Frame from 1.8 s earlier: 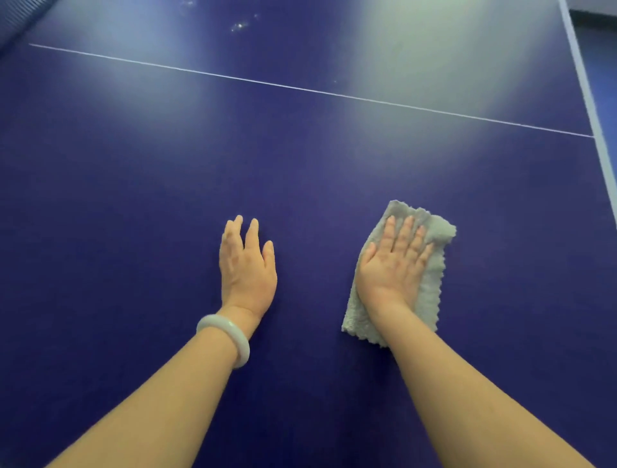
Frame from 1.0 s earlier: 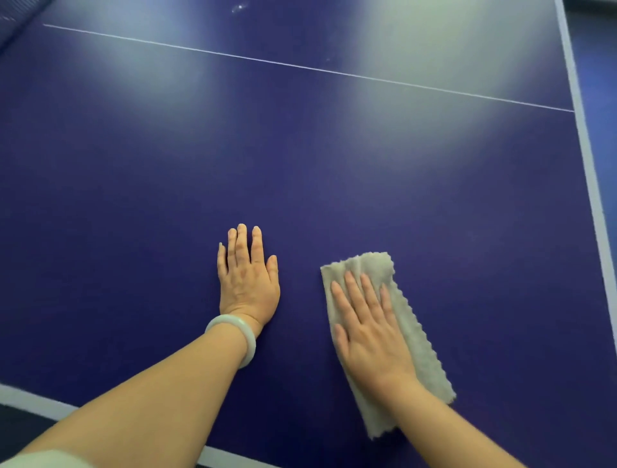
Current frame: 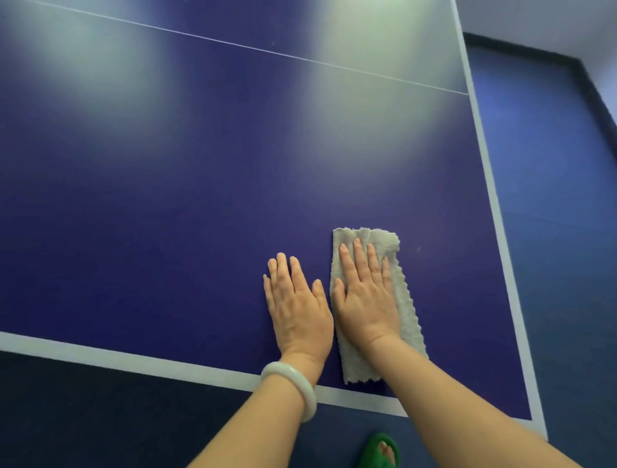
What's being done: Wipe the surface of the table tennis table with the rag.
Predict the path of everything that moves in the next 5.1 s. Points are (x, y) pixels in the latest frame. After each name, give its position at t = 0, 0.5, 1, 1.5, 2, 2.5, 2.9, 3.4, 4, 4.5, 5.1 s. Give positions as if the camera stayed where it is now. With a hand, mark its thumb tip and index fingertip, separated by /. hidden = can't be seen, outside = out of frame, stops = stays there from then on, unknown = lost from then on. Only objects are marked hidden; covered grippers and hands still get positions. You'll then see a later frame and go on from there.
light grey rag with scalloped edges: (374, 304) (461, 281) (466, 258) (467, 247) (469, 220) (442, 183) (440, 193) (408, 141) (451, 203) (453, 250) (454, 241)
left hand: (312, 278)/(288, 255) (329, 279)/(289, 258) (322, 280)/(286, 260) (327, 280)/(285, 263) (404, 246)/(363, 246) (402, 245)/(361, 246) (401, 244)/(360, 247) (400, 246)/(360, 248) (399, 247)/(362, 243) (383, 303)/(346, 305) (379, 309)/(346, 308)
right hand: (340, 278)/(346, 243) (429, 265)/(420, 233) (433, 250)/(418, 221) (436, 252)/(414, 228) (445, 237)/(418, 220) (422, 194)/(395, 182) (414, 207)/(389, 191) (388, 135)/(378, 118) (425, 200)/(409, 175) (434, 277)/(404, 267) (434, 265)/(406, 252)

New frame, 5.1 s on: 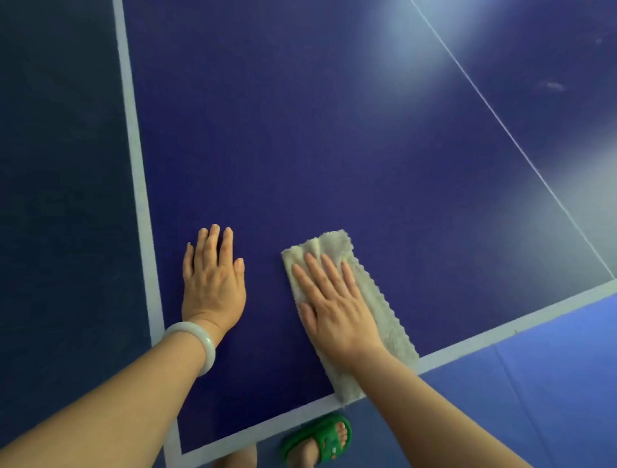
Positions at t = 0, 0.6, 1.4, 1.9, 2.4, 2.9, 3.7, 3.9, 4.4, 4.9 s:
light grey rag with scalloped edges: (347, 312) (448, 311) (541, 278) (503, 246) (543, 252) (577, 184) (605, 227) outside outside outside
left hand: (237, 261)/(224, 232) (392, 260)/(349, 231) (382, 259)/(344, 233) (379, 257)/(344, 234) (461, 220)/(428, 202) (467, 221)/(427, 206) (459, 220)/(426, 206) (460, 222)/(426, 207) (562, 209)/(520, 200) (561, 206)/(520, 200)
right hand: (306, 299)/(303, 263) (412, 292)/(412, 256) (524, 247)/(543, 226) (467, 227)/(468, 199) (501, 243)/(494, 211) (544, 176)/(531, 150) (563, 230)/(545, 204) (594, 219)/(572, 195) (598, 224)/(579, 196) outside

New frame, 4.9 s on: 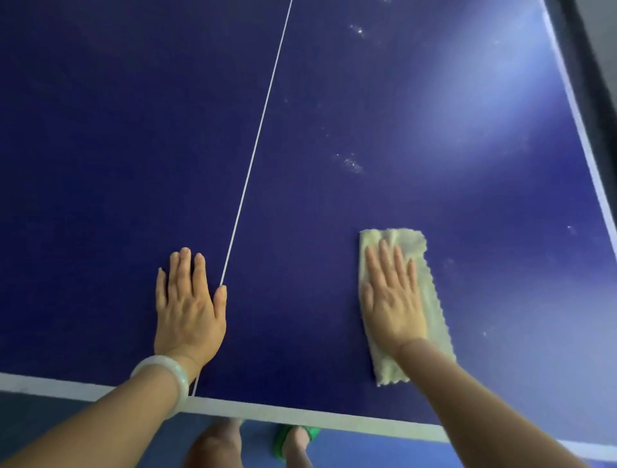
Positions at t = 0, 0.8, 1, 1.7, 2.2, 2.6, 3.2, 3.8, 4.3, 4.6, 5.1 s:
light grey rag with scalloped edges: (403, 304) (338, 232) (338, 277) (328, 287) (310, 328) (380, 335) (440, 379) (448, 339) (445, 340) (480, 282) (497, 327)
left hand: (219, 287)/(193, 260) (214, 284)/(194, 256) (213, 284)/(195, 258) (213, 286)/(194, 260) (213, 285)/(194, 259) (215, 287)/(194, 258) (342, 302)/(313, 276) (346, 304)/(308, 278) (342, 302)/(308, 278) (346, 304)/(309, 277) (349, 305)/(309, 277)
right hand: (371, 280)/(376, 247) (303, 221)/(299, 193) (299, 263)/(296, 232) (290, 280)/(281, 247) (274, 306)/(282, 269) (355, 305)/(373, 272) (398, 368)/(389, 328) (408, 333)/(394, 297) (406, 326)/(402, 288) (460, 258)/(470, 230) (468, 302)/(469, 269)

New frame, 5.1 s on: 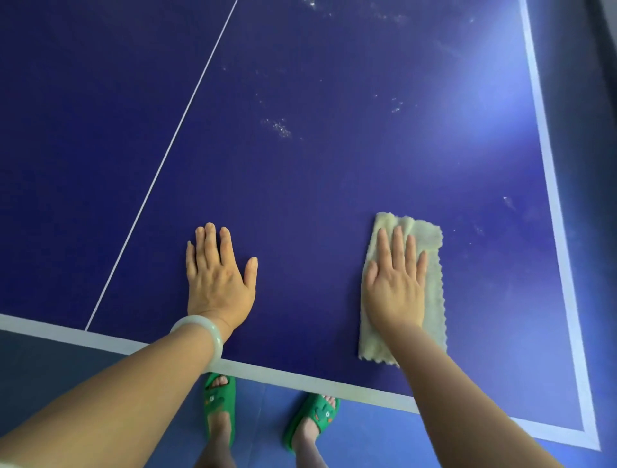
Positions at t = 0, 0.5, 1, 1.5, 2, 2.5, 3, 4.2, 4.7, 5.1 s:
light grey rag with scalloped edges: (405, 290) (444, 337) (445, 338) (498, 361) (461, 293) (467, 309) (502, 325) (556, 337) (551, 286) (547, 230)
left hand: (251, 258)/(219, 231) (250, 259)/(219, 233) (248, 260)/(219, 235) (364, 301)/(324, 281) (359, 298)/(323, 279) (361, 299)/(323, 279) (357, 301)/(323, 279) (447, 296)/(411, 269) (444, 296)/(409, 269) (443, 292)/(407, 271)
right hand: (377, 264)/(386, 233) (407, 319)/(402, 283) (408, 319)/(403, 281) (457, 374)/(432, 338) (421, 289)/(406, 256) (426, 305)/(412, 269) (458, 312)/(451, 276) (523, 321)/(516, 284) (520, 271)/(512, 237) (524, 216)/(516, 187)

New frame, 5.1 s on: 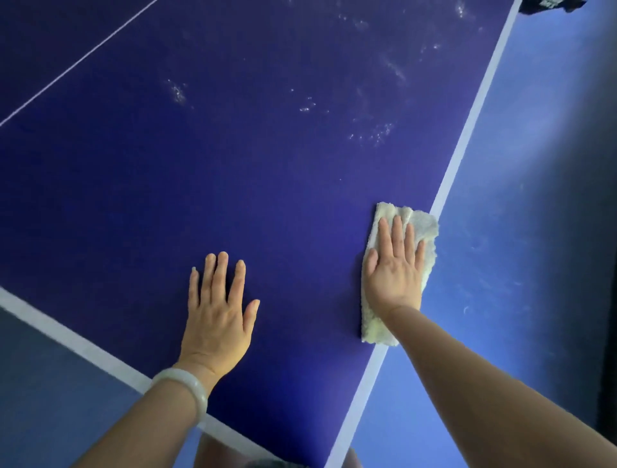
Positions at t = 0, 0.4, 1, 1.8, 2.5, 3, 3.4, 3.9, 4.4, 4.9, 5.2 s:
light grey rag with scalloped edges: (397, 273) (401, 269) (396, 261) (407, 249) (387, 237) (382, 208) (387, 155) (385, 123) (397, 109) (408, 104) (415, 155)
left hand: (252, 296)/(233, 266) (302, 283)/(266, 263) (299, 282)/(264, 263) (298, 282)/(264, 262) (301, 286)/(265, 265) (299, 275)/(265, 261) (336, 207)/(298, 209) stops
right hand: (377, 251)/(387, 221) (379, 266)/(371, 234) (371, 256)/(362, 225) (380, 242)/(376, 211) (360, 249)/(339, 224) (352, 215)/(330, 193) (356, 157)/(339, 132) (358, 128)/(338, 108) (373, 103)/(360, 81) (384, 99)/(372, 77) (393, 172)/(367, 156)

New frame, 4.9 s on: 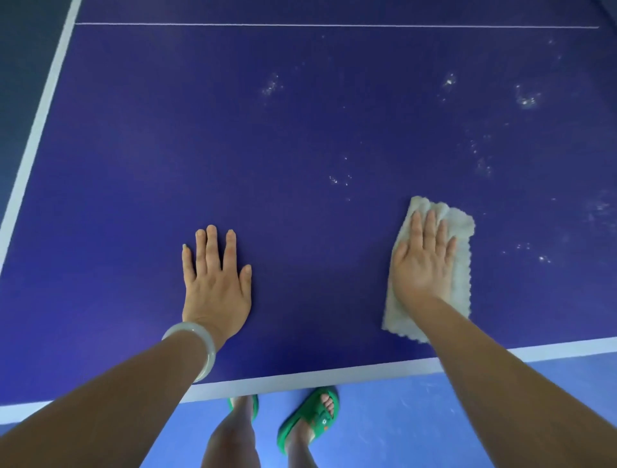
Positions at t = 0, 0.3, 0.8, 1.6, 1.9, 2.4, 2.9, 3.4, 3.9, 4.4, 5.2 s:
light grey rag with scalloped edges: (431, 270) (370, 315) (444, 299) (502, 273) (455, 288) (468, 302) (491, 301) (496, 305) (534, 293) (562, 292) (592, 298)
left hand: (244, 264)/(225, 236) (244, 265)/(225, 237) (351, 264)/(326, 234) (359, 261)/(330, 235) (357, 262)/(328, 236) (358, 262)/(329, 235) (358, 264)/(328, 237) (445, 270)/(430, 242) (454, 275)/(428, 243) (455, 274)/(428, 242) (552, 267)/(533, 240)
right hand: (410, 242)/(425, 214) (333, 303)/(329, 265) (413, 272)/(419, 240) (489, 242)/(497, 213) (423, 260)/(426, 229) (433, 281)/(431, 247) (465, 272)/(474, 241) (465, 277)/(472, 245) (503, 273)/(501, 240) (530, 272)/(524, 239) (559, 275)/(552, 245)

